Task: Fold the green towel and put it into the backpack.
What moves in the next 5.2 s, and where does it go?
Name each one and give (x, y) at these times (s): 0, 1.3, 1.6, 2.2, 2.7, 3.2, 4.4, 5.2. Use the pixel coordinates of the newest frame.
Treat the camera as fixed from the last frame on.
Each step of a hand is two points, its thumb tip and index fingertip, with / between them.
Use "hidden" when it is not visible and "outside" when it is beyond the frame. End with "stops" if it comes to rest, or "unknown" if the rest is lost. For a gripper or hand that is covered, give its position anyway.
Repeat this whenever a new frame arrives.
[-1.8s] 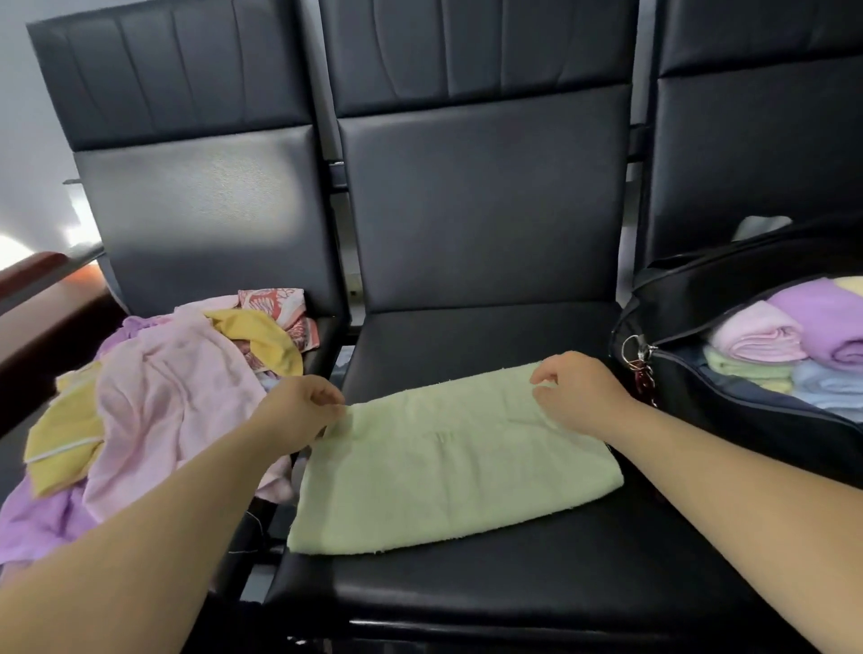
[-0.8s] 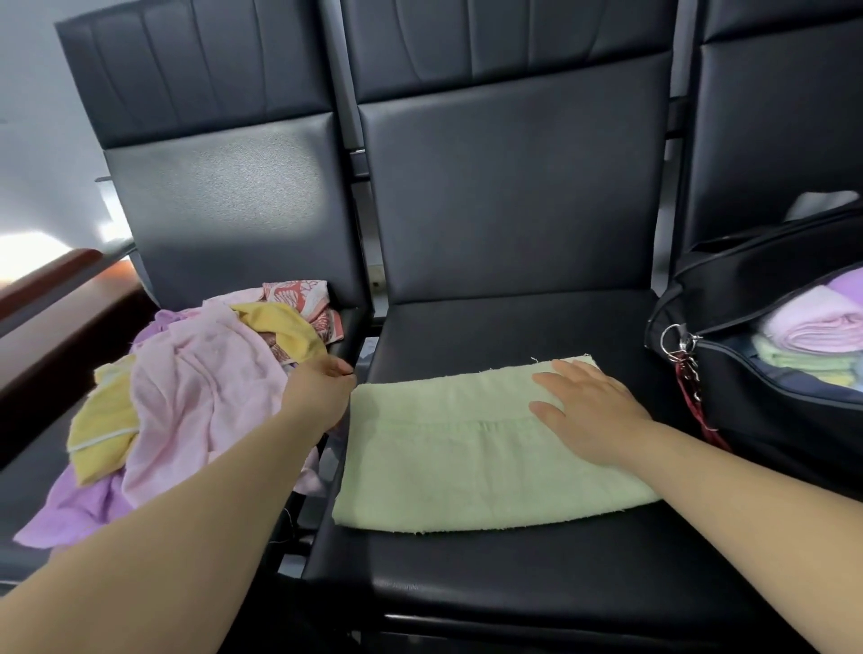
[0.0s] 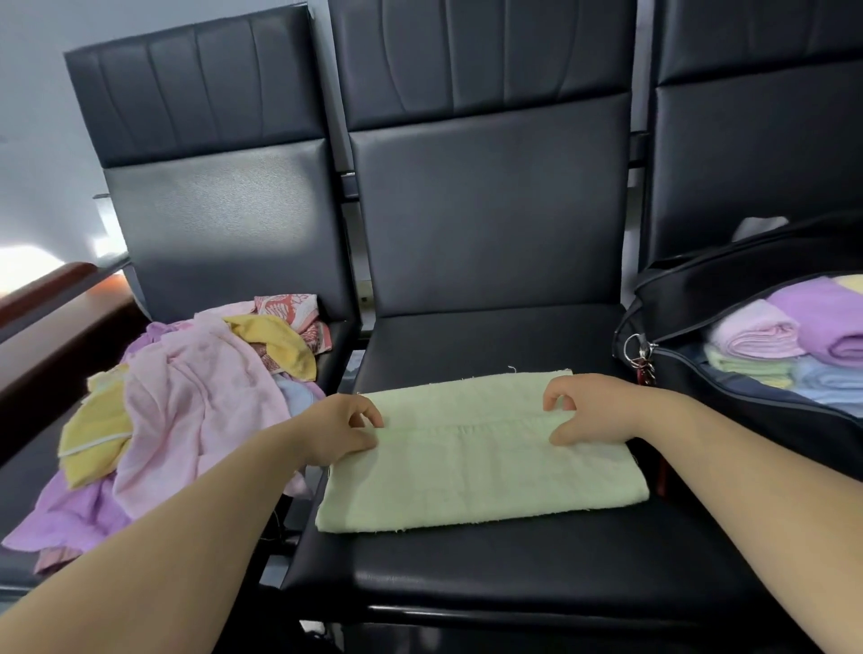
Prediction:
light green towel: (475, 453) (474, 432) (478, 433) (490, 426) (491, 409) (500, 469) (507, 461) (504, 453)
left hand: (374, 438)/(379, 429) (404, 415)/(411, 397) (463, 449)/(460, 425) (492, 527)/(507, 497) (454, 456)/(460, 447) (432, 407)/(446, 406) (461, 489)/(465, 442) (454, 439)/(456, 422)
right hand: (553, 440)/(544, 409) (533, 385)/(522, 369) (546, 418)/(534, 406) (550, 510)/(532, 481) (562, 472)/(546, 451) (562, 417)/(547, 403) (541, 447)/(521, 433) (550, 433)/(527, 411)

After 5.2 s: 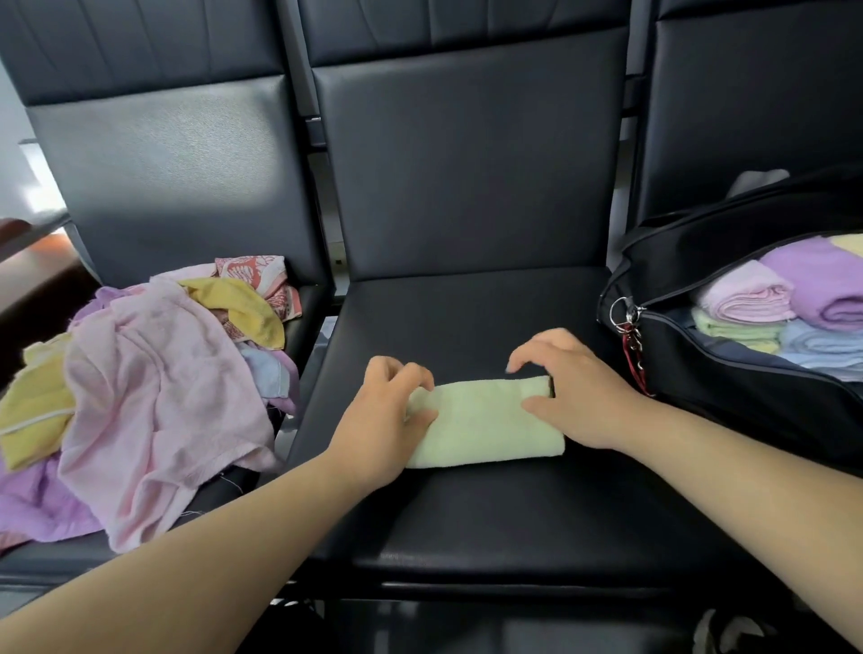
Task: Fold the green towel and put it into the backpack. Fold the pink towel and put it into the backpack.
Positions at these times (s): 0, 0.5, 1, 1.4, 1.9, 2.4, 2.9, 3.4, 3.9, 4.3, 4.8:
light green towel: (483, 422) (492, 446) (546, 400) (816, 221) (746, 209) (691, 260) (737, 258) stops
pink towel: (159, 398) (159, 398) (159, 398) (159, 398) (159, 398) (159, 398) (159, 398) (159, 398) (159, 398) (153, 401) (258, 366)
black backpack: (752, 337) (752, 337) (752, 337) (752, 337) outside outside (693, 315) stops
left hand: (430, 410)/(432, 393) (442, 433)/(455, 411) (477, 382)/(499, 355) (699, 259)/(720, 227) (674, 186)/(716, 152) (680, 179)/(729, 144) (586, 260)/(609, 212) (249, 374)/(260, 326) (122, 404)/(105, 374) (88, 394)/(100, 373) (196, 321)/(210, 296)
right hand: (531, 402)/(507, 380) (504, 442)/(491, 433) (577, 406)/(555, 378) (846, 231)/outside (767, 219)/(803, 176) (719, 242)/(720, 214) (652, 280)/(656, 243) (357, 380)/(352, 336) (223, 402)/(233, 366) (230, 393)/(217, 379) (339, 296)/(322, 284)

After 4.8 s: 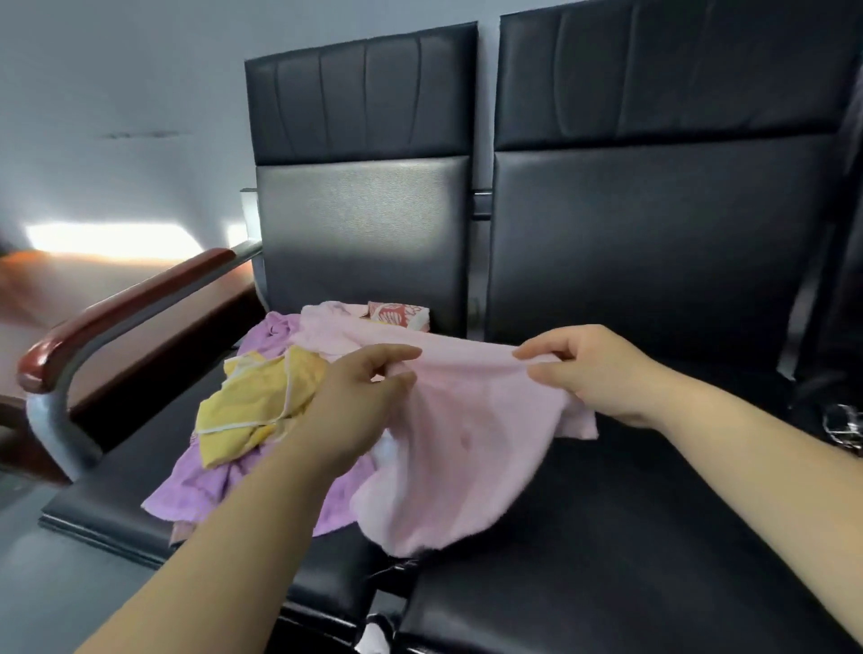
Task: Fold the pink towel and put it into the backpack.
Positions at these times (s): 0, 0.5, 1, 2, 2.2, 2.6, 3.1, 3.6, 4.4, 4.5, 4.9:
pink towel: (452, 425) (501, 438) (497, 431) (494, 432) (534, 466) (545, 463) (585, 461) (588, 451) (624, 443) (610, 432) (629, 425)
left hand: (403, 372)/(419, 352) (563, 488)/(557, 453) (555, 496)/(582, 490) (555, 485)/(574, 503) (552, 444)/(583, 455) (572, 438)/(591, 442) (633, 474)/(643, 463) (621, 400)/(657, 416) (660, 463)/(669, 456) (636, 417)/(648, 419) (657, 470)/(674, 479)
right hand: (530, 370)/(513, 355) (722, 522)/(691, 498) (682, 503)/(663, 492) (659, 486)/(636, 482) (654, 493)/(652, 479) (696, 434)/(682, 433) (706, 455)/(693, 453) (718, 500)/(713, 505) (751, 447)/(761, 426) (734, 457)/(754, 436) (747, 416)/(756, 422)

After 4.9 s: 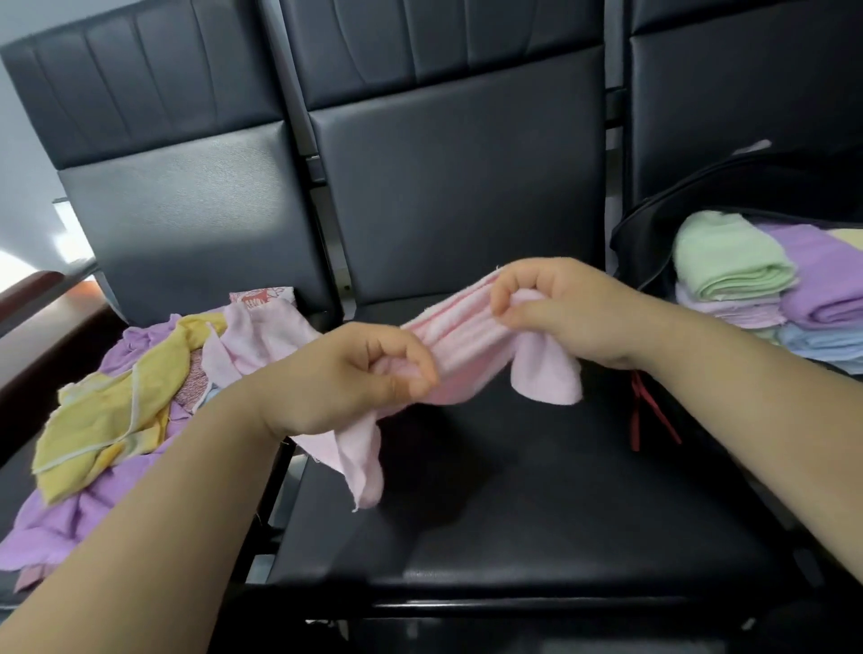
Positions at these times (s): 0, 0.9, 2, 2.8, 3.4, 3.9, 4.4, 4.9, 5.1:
pink towel: (445, 351) (453, 388) (492, 417) (433, 215) (408, 200) (474, 422) (476, 490) (480, 509) (480, 506)
left hand: (425, 383)/(433, 387) (397, 329)/(416, 334) (396, 381)/(422, 382) (265, 72)/(319, 72) (302, 221)/(337, 204) (383, 421)/(408, 408) (365, 487)/(399, 479) (369, 410)/(385, 412) (361, 394)/(371, 400)
right hand: (496, 316)/(492, 320) (498, 424)/(488, 406) (570, 369)/(547, 349) (528, 21)/(457, 46) (523, 209)/(478, 202) (545, 401)/(510, 381) (555, 476)/(526, 463) (527, 416)/(529, 413) (537, 392)/(527, 393)

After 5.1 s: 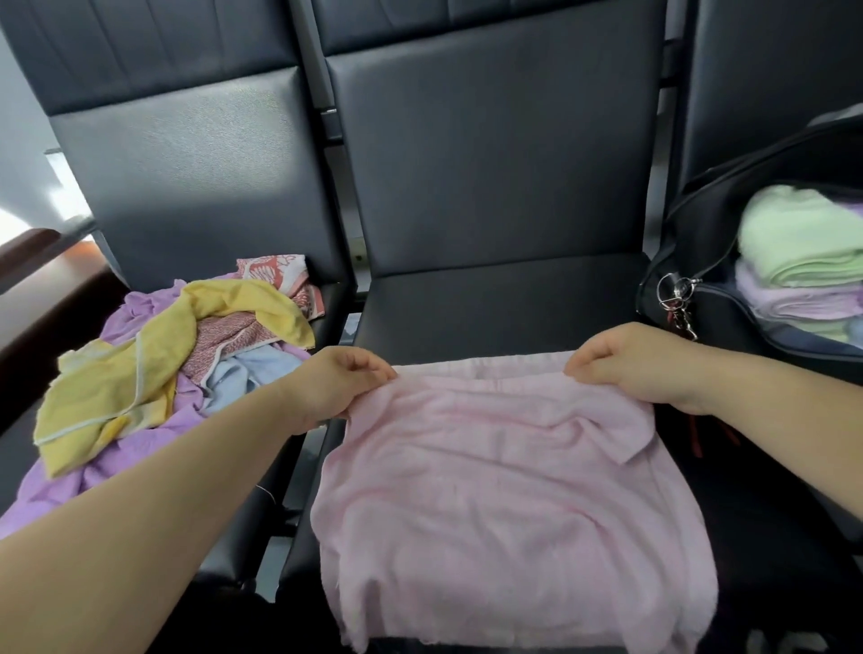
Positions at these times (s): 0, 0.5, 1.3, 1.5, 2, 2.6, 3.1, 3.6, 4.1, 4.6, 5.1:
pink towel: (510, 499) (505, 489) (500, 482) (488, 463) (428, 266) (482, 416) (486, 449) (498, 456) (475, 452) (469, 455) (462, 454)
left hand: (382, 375)/(393, 381) (364, 366)/(372, 366) (352, 350)/(348, 352) (320, 336)/(322, 334) (215, 136)/(215, 127) (301, 420)/(310, 415) (333, 432)/(350, 422) (452, 428)/(441, 382) (434, 428)/(428, 378) (414, 437)/(417, 421) (342, 430)/(356, 417)
right hand: (576, 380)/(565, 381) (601, 347)/(580, 347) (594, 340)/(581, 328) (595, 296)/(595, 280) (602, 51)/(607, 32) (647, 383)/(630, 373) (619, 405)/(606, 405) (556, 406)/(546, 399) (605, 365)/(608, 358) (554, 451)/(543, 423) (574, 422)/(565, 409)

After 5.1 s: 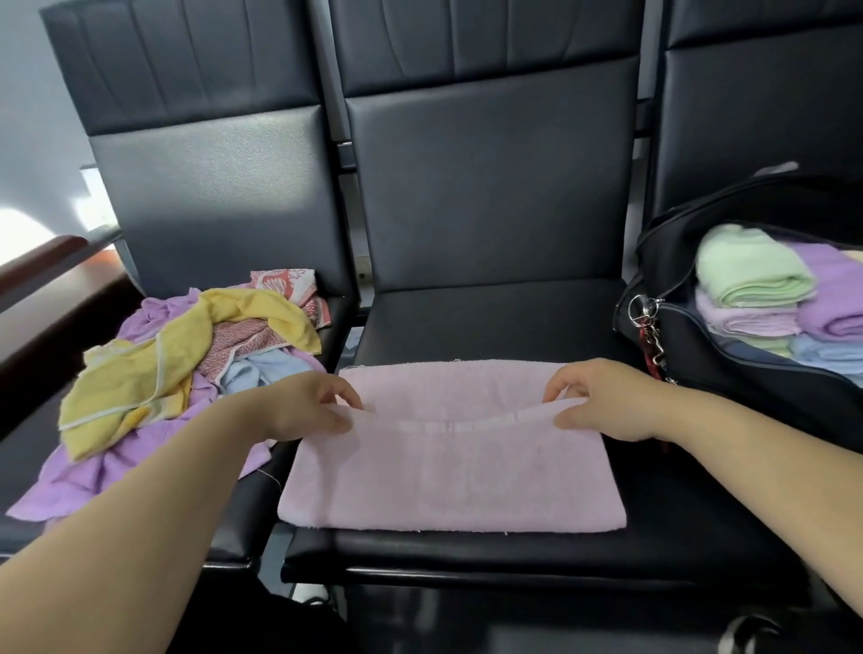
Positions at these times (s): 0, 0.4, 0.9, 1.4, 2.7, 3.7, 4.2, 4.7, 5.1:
pink towel: (454, 448) (455, 431) (476, 419) (502, 402) (525, 469) (525, 435) (513, 425) (525, 429) (525, 419)
left hand: (348, 423)/(360, 413) (338, 363)/(346, 358) (444, 409)/(450, 388) (488, 409)/(488, 378) (453, 423)/(455, 420) (479, 439)/(504, 420) (486, 492)/(493, 422) (474, 420)/(473, 390) (472, 396)/(468, 388)
right hand: (555, 421)/(547, 409) (571, 372)/(561, 365) (557, 383)/(540, 375) (574, 455)/(559, 448) (587, 430)/(577, 415) (573, 412)/(554, 395) (556, 452)/(531, 425) (571, 445)/(554, 390) (573, 405)/(569, 382)

